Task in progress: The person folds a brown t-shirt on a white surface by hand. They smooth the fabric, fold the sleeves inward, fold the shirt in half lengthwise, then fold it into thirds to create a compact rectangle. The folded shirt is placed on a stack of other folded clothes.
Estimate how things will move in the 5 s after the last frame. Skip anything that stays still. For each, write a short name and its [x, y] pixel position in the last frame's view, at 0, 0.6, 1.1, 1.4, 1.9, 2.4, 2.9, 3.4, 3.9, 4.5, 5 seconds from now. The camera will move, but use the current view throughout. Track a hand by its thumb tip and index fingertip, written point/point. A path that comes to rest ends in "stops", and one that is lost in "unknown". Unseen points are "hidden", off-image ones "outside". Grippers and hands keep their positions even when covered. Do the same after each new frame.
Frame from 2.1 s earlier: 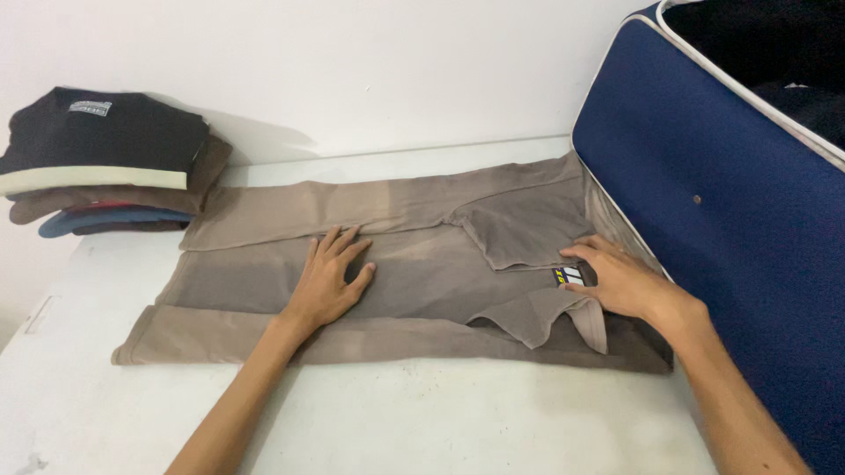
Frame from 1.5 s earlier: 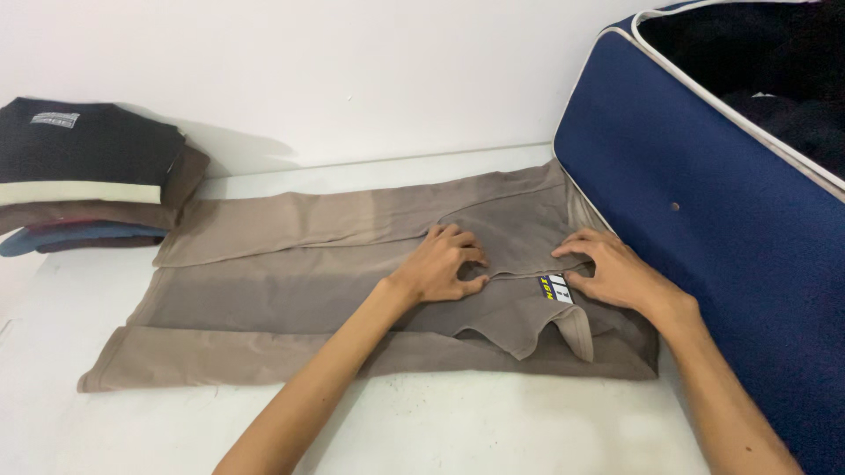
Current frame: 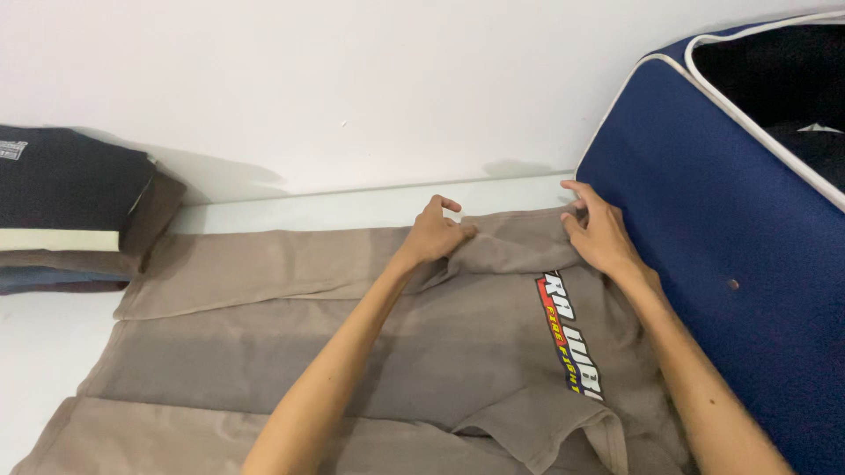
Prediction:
brown t-shirt: [396, 350] [405, 350] [406, 351] [407, 349] [407, 348] [396, 344] [391, 336] [388, 333] [386, 330] [390, 302] [388, 298]
left hand: [474, 226]/[455, 211] [468, 253]/[477, 237] [471, 262]/[473, 242] [469, 266]/[474, 237] [454, 281]/[467, 239] [501, 266]/[489, 225] [503, 271]/[490, 227] [500, 267]/[482, 226] [243, 249]/[218, 233] [246, 229]/[196, 220] [251, 222]/[199, 214]
right hand: [565, 217]/[566, 182] [573, 222]/[554, 220] [575, 236]/[579, 225] [573, 239]/[560, 221] [581, 228]/[567, 212] [524, 237]/[521, 216] [536, 246]/[566, 209] [511, 263]/[520, 221] [493, 258]/[518, 222] [494, 220]/[517, 183] [495, 219]/[522, 177]

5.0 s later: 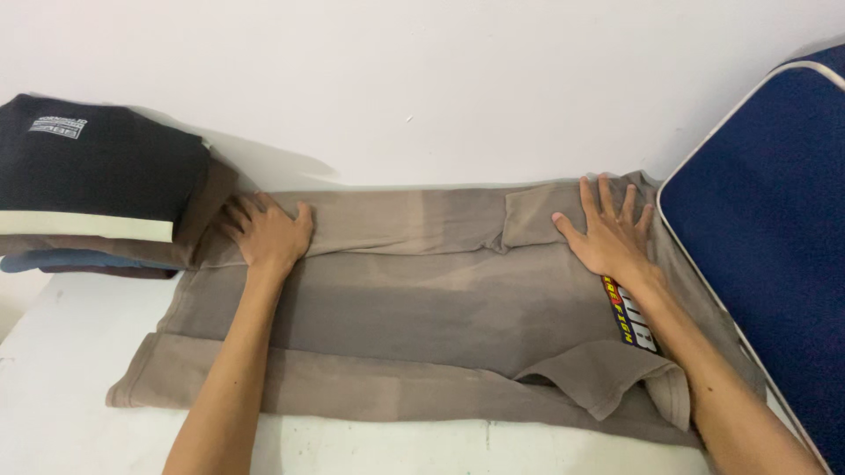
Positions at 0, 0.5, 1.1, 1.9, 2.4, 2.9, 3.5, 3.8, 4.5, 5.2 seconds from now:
brown t-shirt: [436, 293] [439, 280] [447, 300] [440, 302] [448, 295] [449, 295] [451, 309] [461, 298] [455, 313] [449, 328]
left hand: [304, 206]/[253, 194] [373, 243]/[361, 221] [315, 389]/[290, 347] [179, 374]/[160, 365] [139, 344]/[109, 319] [147, 341]/[165, 333] [131, 345]/[137, 327] [169, 352]/[174, 332] [155, 378]/[140, 368] [113, 356]/[108, 346]
right hand: [556, 220]/[586, 178] [584, 236]/[590, 213] [652, 363]/[651, 317] [621, 349]/[645, 291] [681, 257]/[679, 249] [656, 322]/[638, 313] [600, 264]/[594, 246] [606, 250]/[621, 221] [633, 333]/[667, 296] [676, 256]/[671, 240]

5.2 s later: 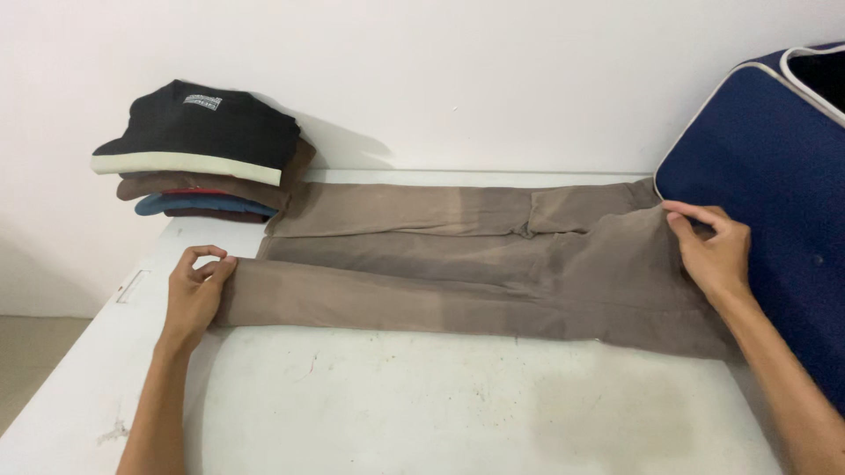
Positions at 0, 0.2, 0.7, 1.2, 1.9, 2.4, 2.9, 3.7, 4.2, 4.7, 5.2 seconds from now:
brown t-shirt: [482, 260] [476, 258] [476, 257] [479, 255] [484, 247] [476, 247] [460, 249] [464, 253] stops
left hand: [231, 259]/[226, 254] [240, 259]/[235, 258] [225, 266]/[246, 268] [234, 272]/[253, 248] [257, 253]/[269, 226] [260, 282]/[226, 230] [249, 279]/[238, 256] [259, 262]/[262, 243] [253, 265]/[255, 236] [262, 264]/[260, 240] [267, 236]/[246, 231]
right hand: [672, 216]/[669, 205] [651, 241]/[655, 233] [672, 229]/[662, 222] [682, 225]/[672, 199] [662, 252]/[670, 210] [551, 259]/[550, 245] [431, 246]/[435, 245] [442, 257]/[448, 259] [459, 248]/[467, 251] [530, 252]/[545, 260] [541, 264]/[564, 258]

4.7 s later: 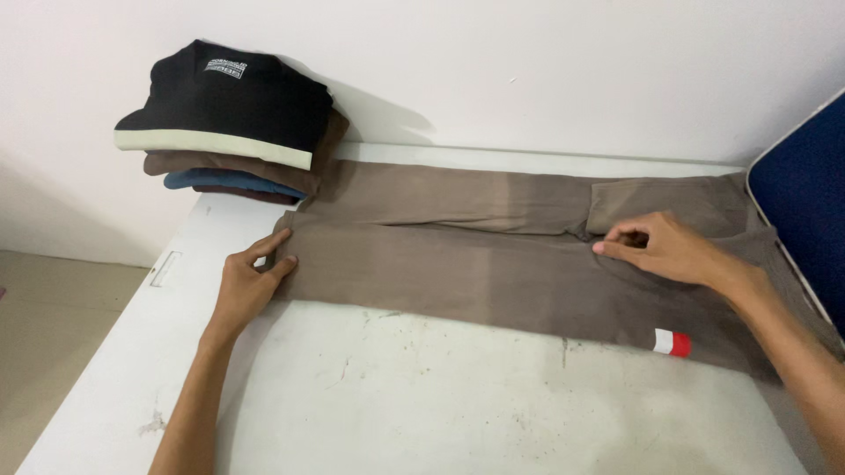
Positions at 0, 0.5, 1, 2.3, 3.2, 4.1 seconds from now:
brown t-shirt: [526, 253] [524, 254] [519, 254] [526, 254] [545, 254] [545, 244]
left hand: [293, 260]/[289, 232] [297, 229]/[274, 221] [281, 214]/[279, 206] [457, 290]/[433, 242] [486, 273]/[484, 237] [544, 243]/[538, 233]
right hand: [596, 253]/[610, 260] [607, 265]/[633, 257] [642, 243]/[646, 240] [490, 279]/[488, 243] [551, 250]/[537, 239] [699, 282]/[703, 274]

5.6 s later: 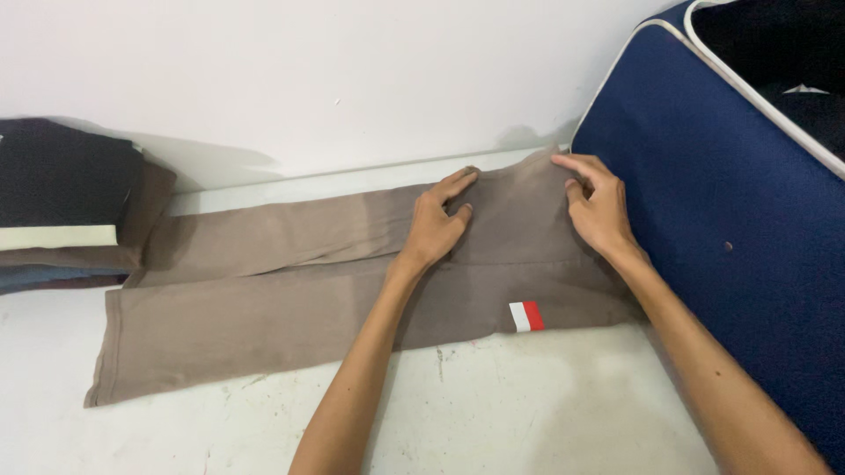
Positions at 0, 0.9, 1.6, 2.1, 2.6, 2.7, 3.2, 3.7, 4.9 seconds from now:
left hand: [465, 209]/[476, 172] [454, 208]/[476, 164] [570, 280]/[565, 234] [566, 293]/[555, 236] [344, 306]/[322, 256] [300, 305]/[274, 259] [407, 263]/[398, 235] [460, 222]/[452, 219] [461, 199]/[446, 198]
right hand: [571, 185]/[556, 160] [564, 185]/[559, 153] [656, 253]/[636, 236] [578, 276]/[577, 238] [573, 287]/[586, 240] [575, 286]/[588, 241] [530, 263]/[530, 233] [569, 219]/[578, 219] [534, 167]/[535, 176]

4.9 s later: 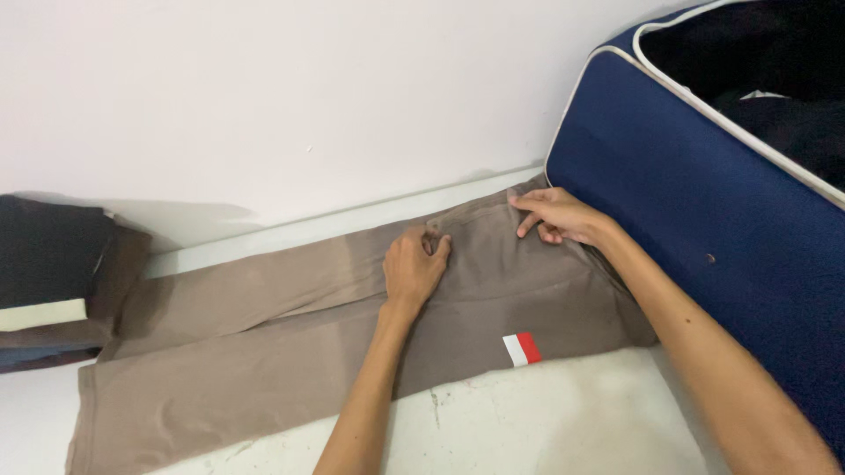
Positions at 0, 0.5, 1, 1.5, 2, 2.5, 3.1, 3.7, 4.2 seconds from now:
left hand: [447, 238]/[432, 238] [444, 230]/[443, 226] [464, 291]/[462, 294] [464, 308]/[434, 274] [461, 314]/[472, 290] [454, 317]/[466, 288] [430, 315]/[417, 308] [443, 296]/[421, 297] [313, 310]/[289, 320]
right hand: [515, 202]/[518, 209] [556, 185]/[552, 193] [584, 250]/[566, 260] [613, 287]/[592, 253] [595, 287]/[589, 274] [592, 290]/[568, 264] [558, 284]/[543, 267] [568, 261]/[567, 251] [565, 252]/[561, 241]

